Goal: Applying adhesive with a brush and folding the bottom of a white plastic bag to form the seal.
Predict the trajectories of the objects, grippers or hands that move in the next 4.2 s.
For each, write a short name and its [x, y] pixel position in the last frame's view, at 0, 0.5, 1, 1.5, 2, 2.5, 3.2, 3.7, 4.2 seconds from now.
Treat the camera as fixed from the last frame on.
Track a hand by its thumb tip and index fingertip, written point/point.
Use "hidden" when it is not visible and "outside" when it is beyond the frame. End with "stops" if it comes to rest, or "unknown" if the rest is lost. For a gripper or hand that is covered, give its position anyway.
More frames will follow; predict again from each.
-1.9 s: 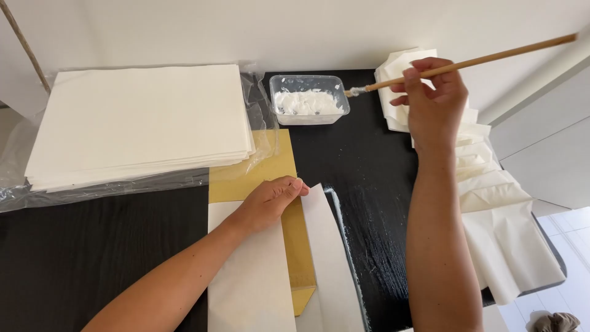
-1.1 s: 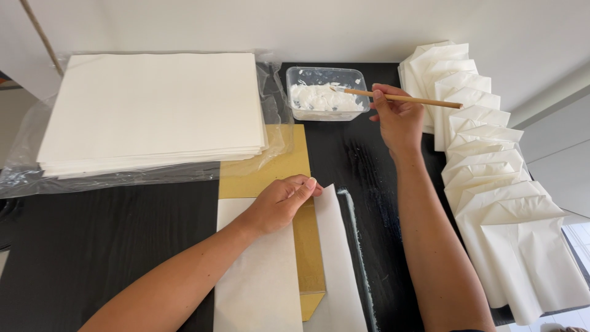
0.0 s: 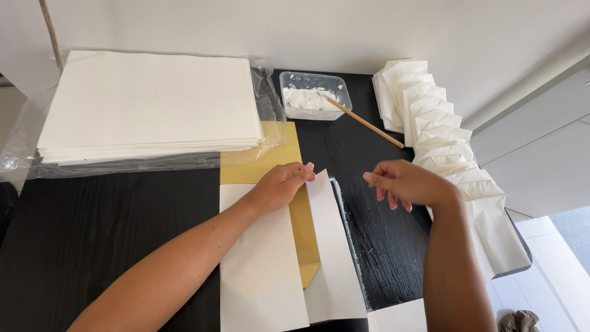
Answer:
white bag sheet with folded flaps: [288, 253] [291, 252] [289, 255] [290, 249] [291, 248] [291, 250] [278, 250] stops
left hand: [312, 162]/[314, 178] [315, 170]/[317, 184] [318, 233]/[298, 193] [291, 273]/[274, 202] [289, 257]/[286, 208] [293, 270]/[288, 210] [293, 268]/[281, 204] [294, 268]/[276, 201] [293, 269]/[273, 199]
right hand: [369, 180]/[372, 191] [331, 246]/[353, 206] [326, 239]/[335, 218] [399, 229]/[339, 212] [398, 226]/[338, 206] [397, 226]/[338, 206] [385, 226]/[325, 206] [319, 187]/[300, 213] [305, 158]/[296, 169]

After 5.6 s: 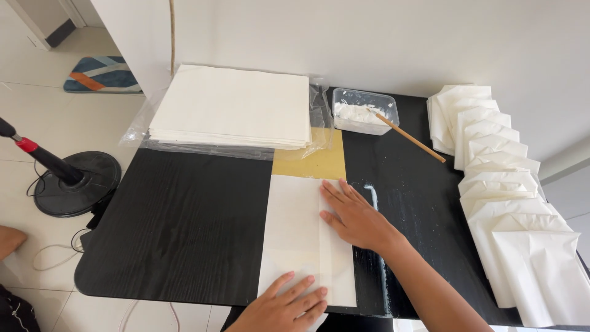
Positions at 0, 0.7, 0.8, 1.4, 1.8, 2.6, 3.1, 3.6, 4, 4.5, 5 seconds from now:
left hand: [311, 322]/[323, 303] [303, 314]/[290, 254] [304, 312]/[288, 253] [300, 309]/[286, 260] [293, 311]/[285, 261] [285, 261]/[294, 241] [292, 251]/[287, 235] [303, 263]/[298, 271] [306, 265]/[320, 246] [301, 263]/[319, 240] [303, 263]/[316, 236]
right hand: [323, 213]/[322, 186] [325, 330]/[321, 284] [322, 317]/[330, 262] [332, 312]/[326, 268] [348, 306]/[329, 261] [326, 275]/[335, 243] [334, 265]/[339, 241] [344, 261]/[339, 242] [339, 263]/[335, 245] [336, 265]/[335, 243] [324, 270]/[329, 242]

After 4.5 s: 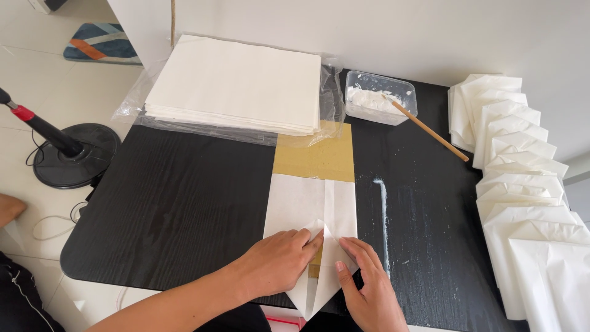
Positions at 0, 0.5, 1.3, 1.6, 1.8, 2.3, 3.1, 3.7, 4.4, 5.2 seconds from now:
left hand: [302, 257]/[322, 235] [303, 257]/[319, 230] [310, 245]/[306, 232] [323, 229]/[320, 236] [323, 228]/[319, 234] [301, 259]/[294, 237] [309, 273]/[311, 217] [310, 300]/[302, 238] [289, 306]/[299, 294] [300, 274]/[292, 260]
right hand: [339, 263]/[339, 239] [325, 267]/[333, 237] [336, 256]/[341, 230] [332, 254]/[336, 229] [332, 256]/[337, 231] [341, 265]/[337, 238] [317, 256]/[315, 220] [309, 305]/[331, 240] [322, 308]/[320, 301] [316, 283]/[318, 263]

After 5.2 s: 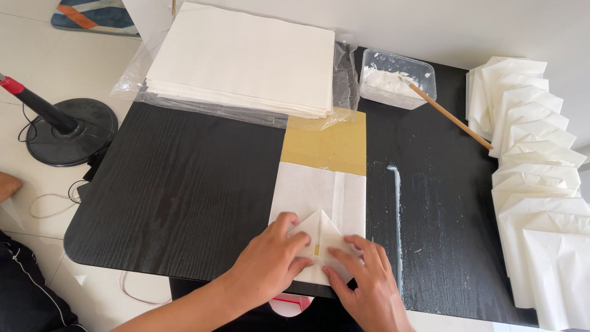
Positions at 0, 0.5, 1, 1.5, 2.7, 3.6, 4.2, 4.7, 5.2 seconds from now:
left hand: [310, 261]/[302, 247] [312, 263]/[304, 240] [311, 262]/[302, 242] [307, 258]/[303, 250] [311, 263]/[308, 253] [297, 236]/[306, 220] [307, 249]/[311, 232] [311, 264]/[306, 257] [302, 274]/[311, 256]
right hand: [327, 271]/[330, 251] [323, 266]/[331, 241] [321, 265]/[336, 246] [327, 270]/[333, 252] [322, 263]/[320, 256] [324, 258]/[323, 252] [317, 270]/[327, 234] [320, 271]/[319, 264] [330, 286]/[324, 253]

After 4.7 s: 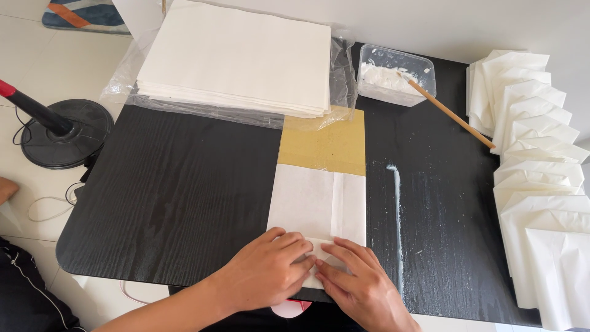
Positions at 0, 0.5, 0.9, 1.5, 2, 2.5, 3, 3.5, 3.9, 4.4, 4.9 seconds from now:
wooden glue brush: [446, 110] [446, 110] [446, 110] [446, 110] [444, 101] [461, 92] [471, 58] [449, 67] [440, 67] [502, 56] [508, 54]
white bag sheet with folded flaps: [317, 227] [317, 227] [318, 227] [318, 226] [322, 221] [322, 223] [323, 218] [323, 217] [323, 218] [323, 216] [321, 213]
left hand: [310, 268]/[305, 261] [301, 277]/[310, 259] [311, 275]/[316, 248] [313, 266]/[328, 237] [319, 249]/[310, 243] [322, 246]/[297, 233] [325, 232]/[300, 226] [327, 222]/[295, 219] [325, 221]/[296, 219] [326, 211]/[319, 219] [323, 210]/[321, 214]
right hand: [320, 275]/[318, 268] [329, 290]/[323, 257] [321, 285]/[319, 245] [477, 91]/[505, 87] [455, 120]/[463, 101] [464, 99]/[453, 93] [475, 56]/[462, 57] [453, 64]/[441, 67] [443, 65]/[431, 67] [519, 46]/[500, 54] [551, 28]/[519, 52]

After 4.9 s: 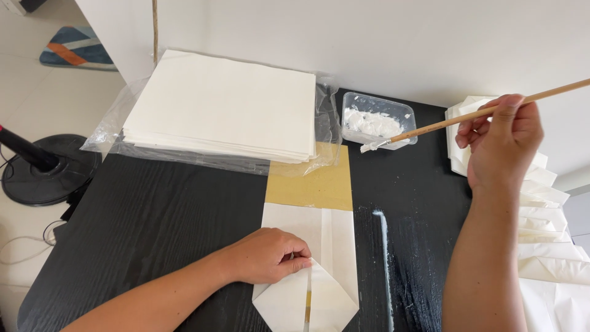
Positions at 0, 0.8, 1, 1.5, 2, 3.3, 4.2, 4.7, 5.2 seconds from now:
wooden glue brush: [479, 113] [458, 140] [461, 154] [461, 165] [451, 189] [369, 190] [371, 189] [406, 174] [390, 176]
left hand: [309, 264]/[307, 266] [305, 263]/[310, 255] [304, 261]/[309, 254] [304, 294]/[311, 293] [300, 283]/[314, 252] [300, 260]/[293, 264] stops
right hand: [516, 93]/[490, 111] [478, 120]/[468, 118] [496, 125]/[478, 140] [504, 131]/[482, 145] [419, 209]/[409, 210] [344, 223]/[346, 230] [345, 216]/[344, 220] [368, 206]/[371, 204] [358, 201]/[361, 204]

